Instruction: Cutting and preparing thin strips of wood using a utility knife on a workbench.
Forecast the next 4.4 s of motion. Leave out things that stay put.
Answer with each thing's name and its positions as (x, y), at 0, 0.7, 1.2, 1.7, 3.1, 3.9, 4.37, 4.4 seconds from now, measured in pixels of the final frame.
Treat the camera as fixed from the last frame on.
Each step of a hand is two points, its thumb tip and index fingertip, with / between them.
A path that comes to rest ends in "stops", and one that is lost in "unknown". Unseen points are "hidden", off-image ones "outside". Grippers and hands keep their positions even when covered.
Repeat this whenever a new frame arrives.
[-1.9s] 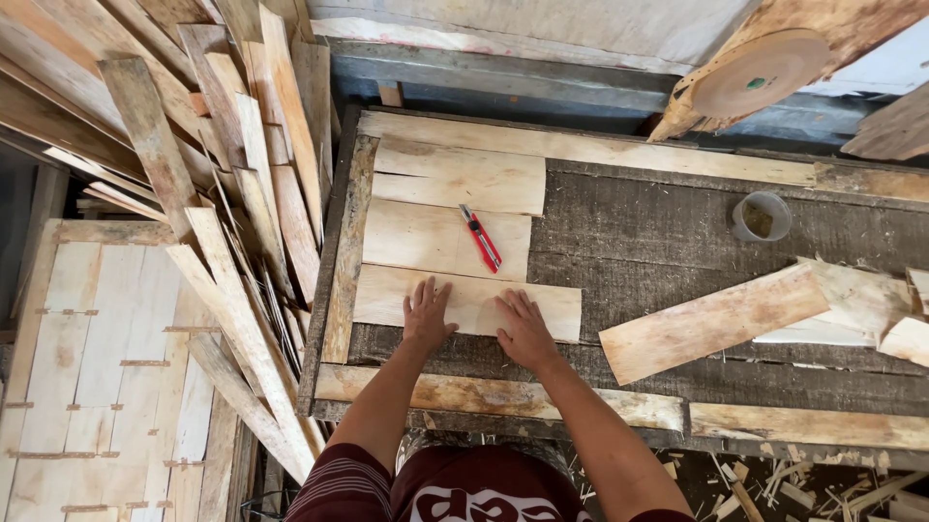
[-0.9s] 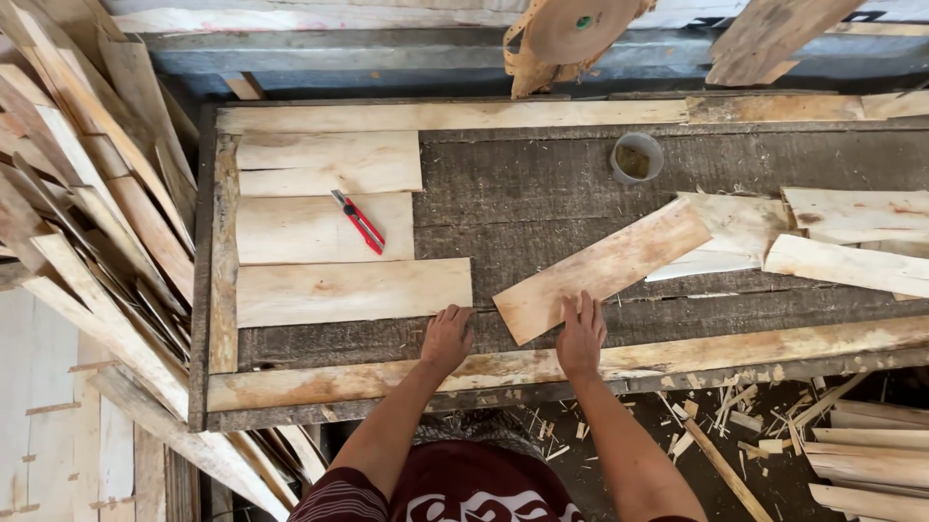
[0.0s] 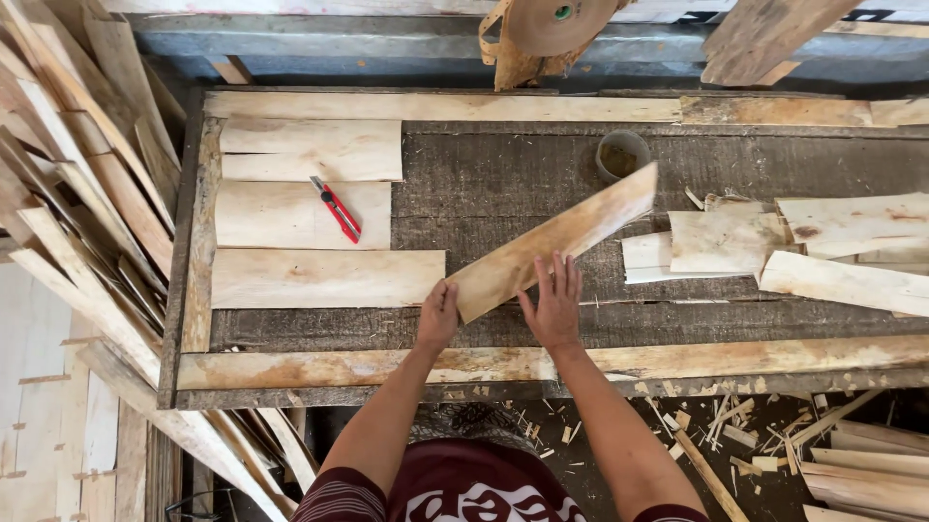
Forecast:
orange-stained wood veneer strip: (552, 246) (545, 266) (542, 253) (555, 220) stops
pale mottled veneer strip with ragged end: (851, 283) (851, 283) (851, 283) (851, 283) (854, 278) (705, 277) (617, 278) (611, 278)
left hand: (454, 285)/(460, 299) (440, 274)/(441, 290) (426, 252)/(437, 242) (450, 283)/(456, 279) (707, 273)/(705, 272) (620, 257)/(616, 249) (581, 309)/(585, 258) (575, 311)/(581, 258)
right hand: (516, 291)/(540, 255) (553, 293)/(577, 285) (531, 275)/(534, 276) (542, 294)/(546, 289) (769, 288)/(763, 290) (691, 290)/(687, 295) (602, 296)/(599, 298) (595, 298)/(592, 299)

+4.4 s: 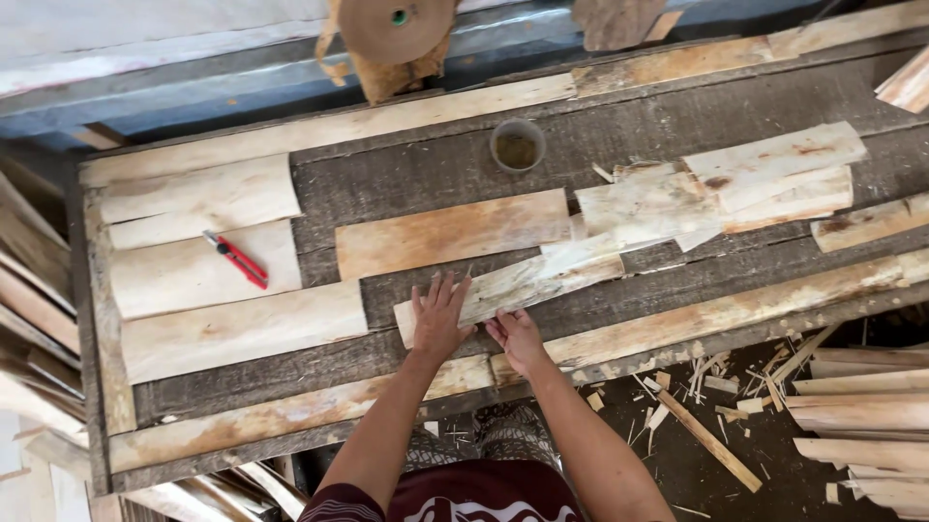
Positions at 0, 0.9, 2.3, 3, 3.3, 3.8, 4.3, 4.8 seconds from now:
pale mottled veneer strip with ragged end: (509, 287) (256, 401) (229, 407) (146, 415) stops
left hand: (474, 330)/(466, 276) (292, 397)/(287, 346) (288, 403)/(269, 356) (228, 408)/(209, 363) stops
right hand: (500, 309)/(499, 310) (349, 400)/(341, 347) (328, 397)/(316, 355) (268, 403)/(257, 361) stops

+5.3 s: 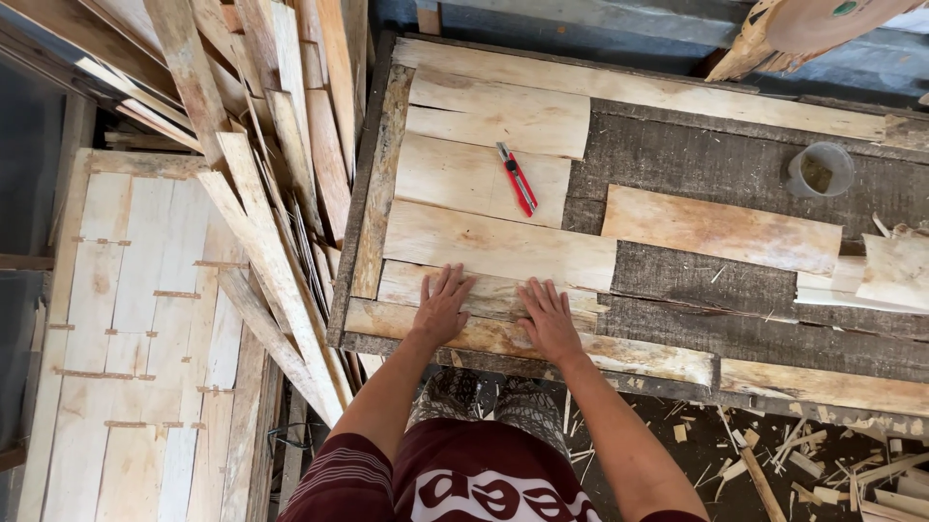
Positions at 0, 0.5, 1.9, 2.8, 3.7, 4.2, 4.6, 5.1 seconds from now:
red utility knife: (517, 180) (517, 180) (517, 180) (513, 182) (521, 279) (529, 305) stops
right hand: (517, 320)/(519, 286) (518, 320)/(518, 288) (538, 318)/(531, 303) (521, 218)/(533, 196) (534, 291)/(531, 277) (541, 313)/(538, 300) stops

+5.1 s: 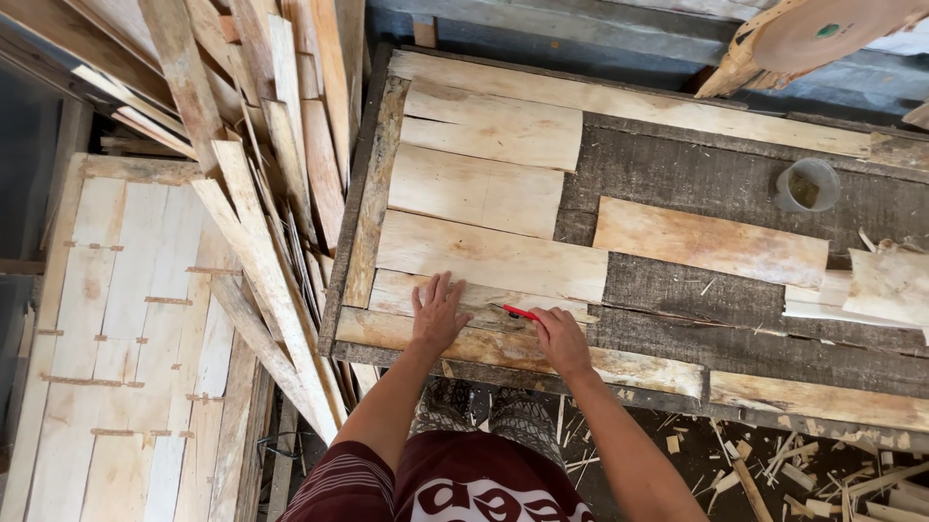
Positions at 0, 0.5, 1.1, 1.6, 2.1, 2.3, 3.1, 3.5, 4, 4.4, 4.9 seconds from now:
red utility knife: (525, 315) (578, 307) (537, 332) (533, 334) (533, 332) (534, 331) (547, 333) (556, 334) (573, 338) (584, 340) (596, 343)
left hand: (471, 316)/(461, 281) (469, 315)/(484, 295) (487, 321)/(485, 296) stops
right hand: (536, 323)/(533, 310) (583, 319)/(584, 313) (547, 335)/(538, 327) (545, 339)/(535, 328) (544, 333)/(533, 326) (545, 332)/(534, 328) (559, 335)/(549, 329) (566, 337)/(558, 331) (586, 337)/(575, 331) (600, 342)/(588, 336) (610, 345)/(597, 341)

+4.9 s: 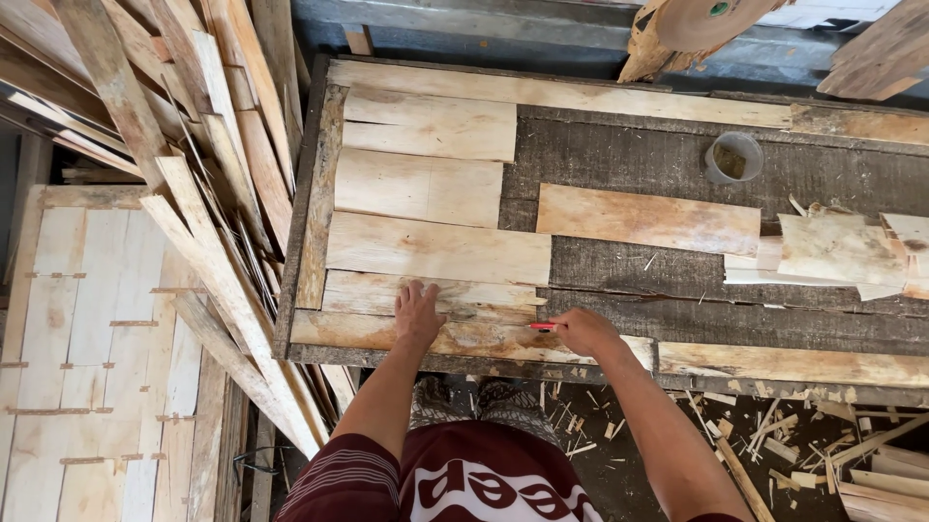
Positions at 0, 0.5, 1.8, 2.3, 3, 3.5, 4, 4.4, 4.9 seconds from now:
red utility knife: (547, 326) (560, 326) (576, 306) (576, 306) (570, 287) (573, 288) (521, 304) (509, 302) (507, 303)
left hand: (446, 319)/(437, 291) (445, 319)/(435, 287) (443, 321)/(432, 290) (440, 319)/(429, 290) (446, 314)/(456, 297) (467, 319)/(485, 297) (472, 318)/(488, 294) stops
right hand: (559, 327)/(548, 324) (569, 327)/(562, 326) (485, 329)/(483, 320) (489, 316)/(490, 314) (572, 301)/(586, 279) (574, 302)/(581, 288) (520, 326)/(532, 296) (503, 330)/(521, 296) (501, 331)/(519, 298)

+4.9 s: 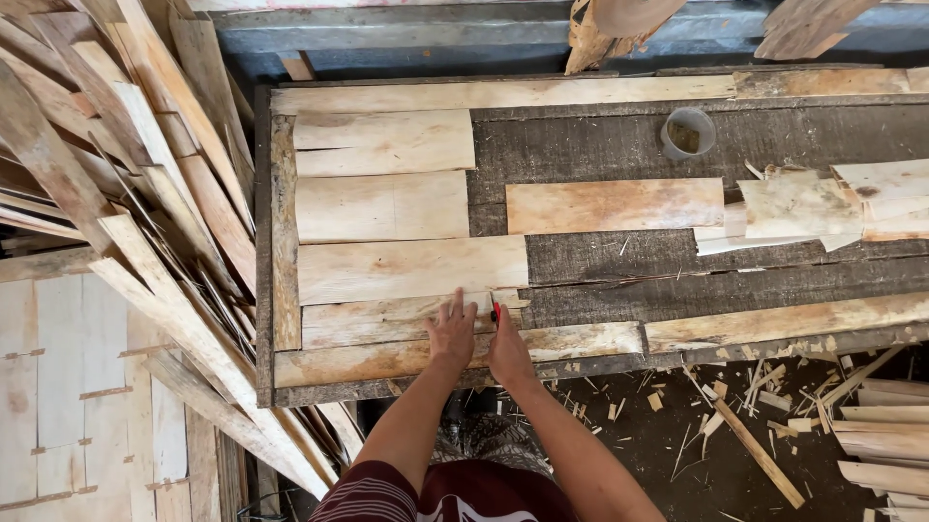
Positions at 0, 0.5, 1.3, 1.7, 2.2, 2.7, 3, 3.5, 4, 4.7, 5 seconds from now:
red utility knife: (496, 310) (495, 311) (496, 316) (496, 318) (496, 324) (495, 330) (497, 337) (498, 344) (498, 342) (502, 325) (497, 310)
right hand: (495, 339)/(507, 303) (495, 345)/(508, 304) (492, 345)/(507, 309) (491, 347)/(507, 312) (490, 353)/(509, 319) (490, 361)/(509, 327) (493, 368)/(511, 333) (492, 374)/(509, 341) (500, 370)/(509, 342) (503, 349)/(512, 321) (497, 330)/(508, 302)

